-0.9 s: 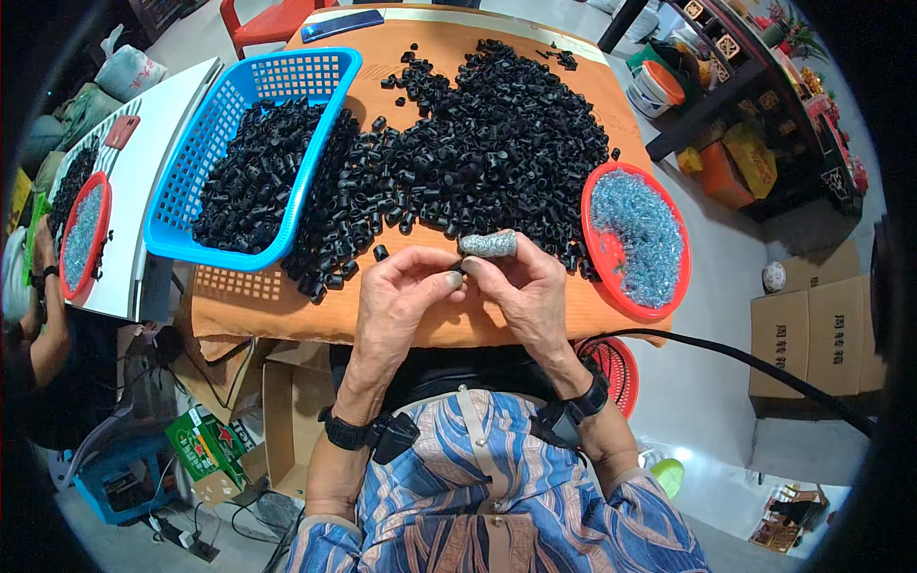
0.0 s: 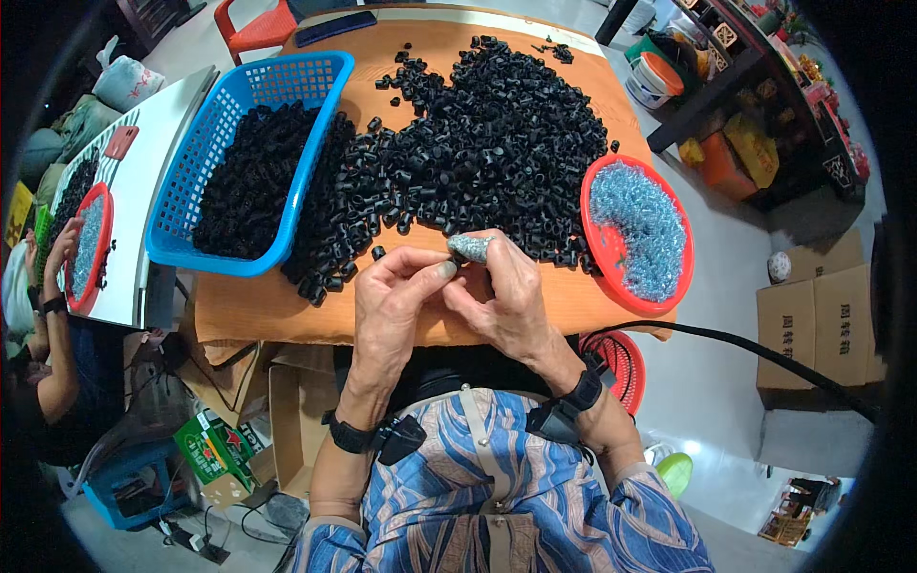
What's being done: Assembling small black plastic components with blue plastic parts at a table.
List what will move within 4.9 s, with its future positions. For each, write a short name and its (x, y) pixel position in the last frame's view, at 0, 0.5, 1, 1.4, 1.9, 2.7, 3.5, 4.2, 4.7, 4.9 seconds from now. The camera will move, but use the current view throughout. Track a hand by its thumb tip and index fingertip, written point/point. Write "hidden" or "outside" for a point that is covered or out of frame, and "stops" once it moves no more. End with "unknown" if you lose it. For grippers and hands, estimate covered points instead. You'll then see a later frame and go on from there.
small black plastic cap: (378, 252) (378, 252) (378, 252) (378, 252) (381, 261) (401, 267) (441, 273) (424, 266) stops
left hand: (444, 267)/(447, 259) (441, 260)/(442, 256) (256, 186)/(242, 172) (371, 226)/(370, 215) (386, 266)/(383, 251) (407, 271)/(399, 261) (437, 278)/(442, 262) (417, 269)/(423, 253) (415, 266)/(420, 252) (423, 268)/(429, 252)
right hand: (453, 282)/(465, 247) (447, 277)/(461, 257) (527, 288)/(525, 281) (548, 285)/(542, 276) (533, 298)/(533, 294) (524, 289)/(527, 277) (501, 250)/(486, 230) (497, 235)/(478, 213) (496, 279)/(486, 261) (472, 292)/(475, 279)

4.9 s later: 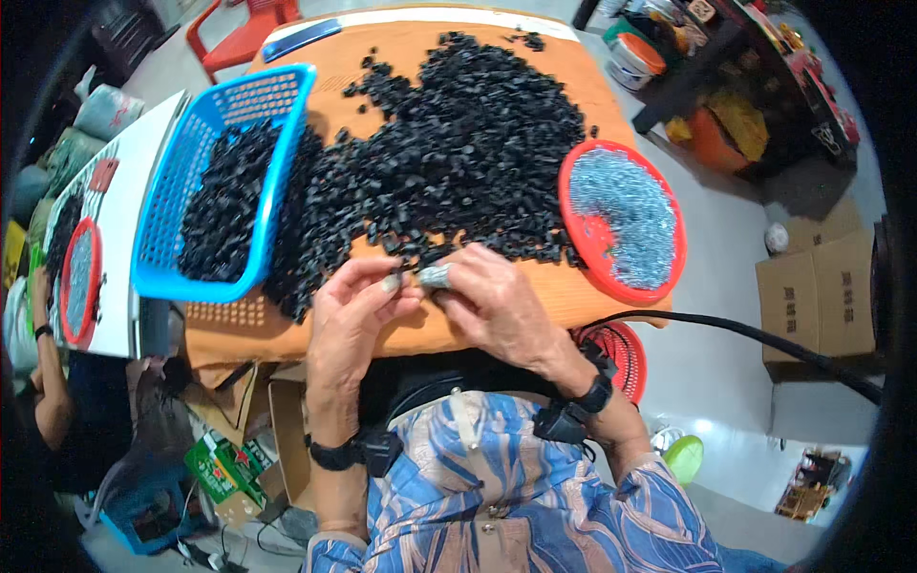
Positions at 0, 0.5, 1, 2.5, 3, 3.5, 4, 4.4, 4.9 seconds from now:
small black plastic cap: (397, 275) (383, 281) (378, 286) (398, 283) (406, 283) (408, 279) (409, 277) (405, 278) (395, 279)
left hand: (392, 280)/(397, 262) (377, 281)/(382, 265) (372, 287)/(376, 268) (390, 286)/(398, 267) (399, 293)/(402, 266) (396, 293)/(396, 273) (398, 290)/(397, 271) (396, 288)/(393, 270) (386, 289)/(388, 265)
right hand: (446, 299)/(447, 285) (609, 204)/(601, 193) (616, 231)/(610, 221) (604, 228)/(605, 220) (609, 224)/(610, 209) (430, 263)/(420, 249) (426, 267)/(420, 256) (426, 284)/(419, 269) (486, 280)/(475, 266)

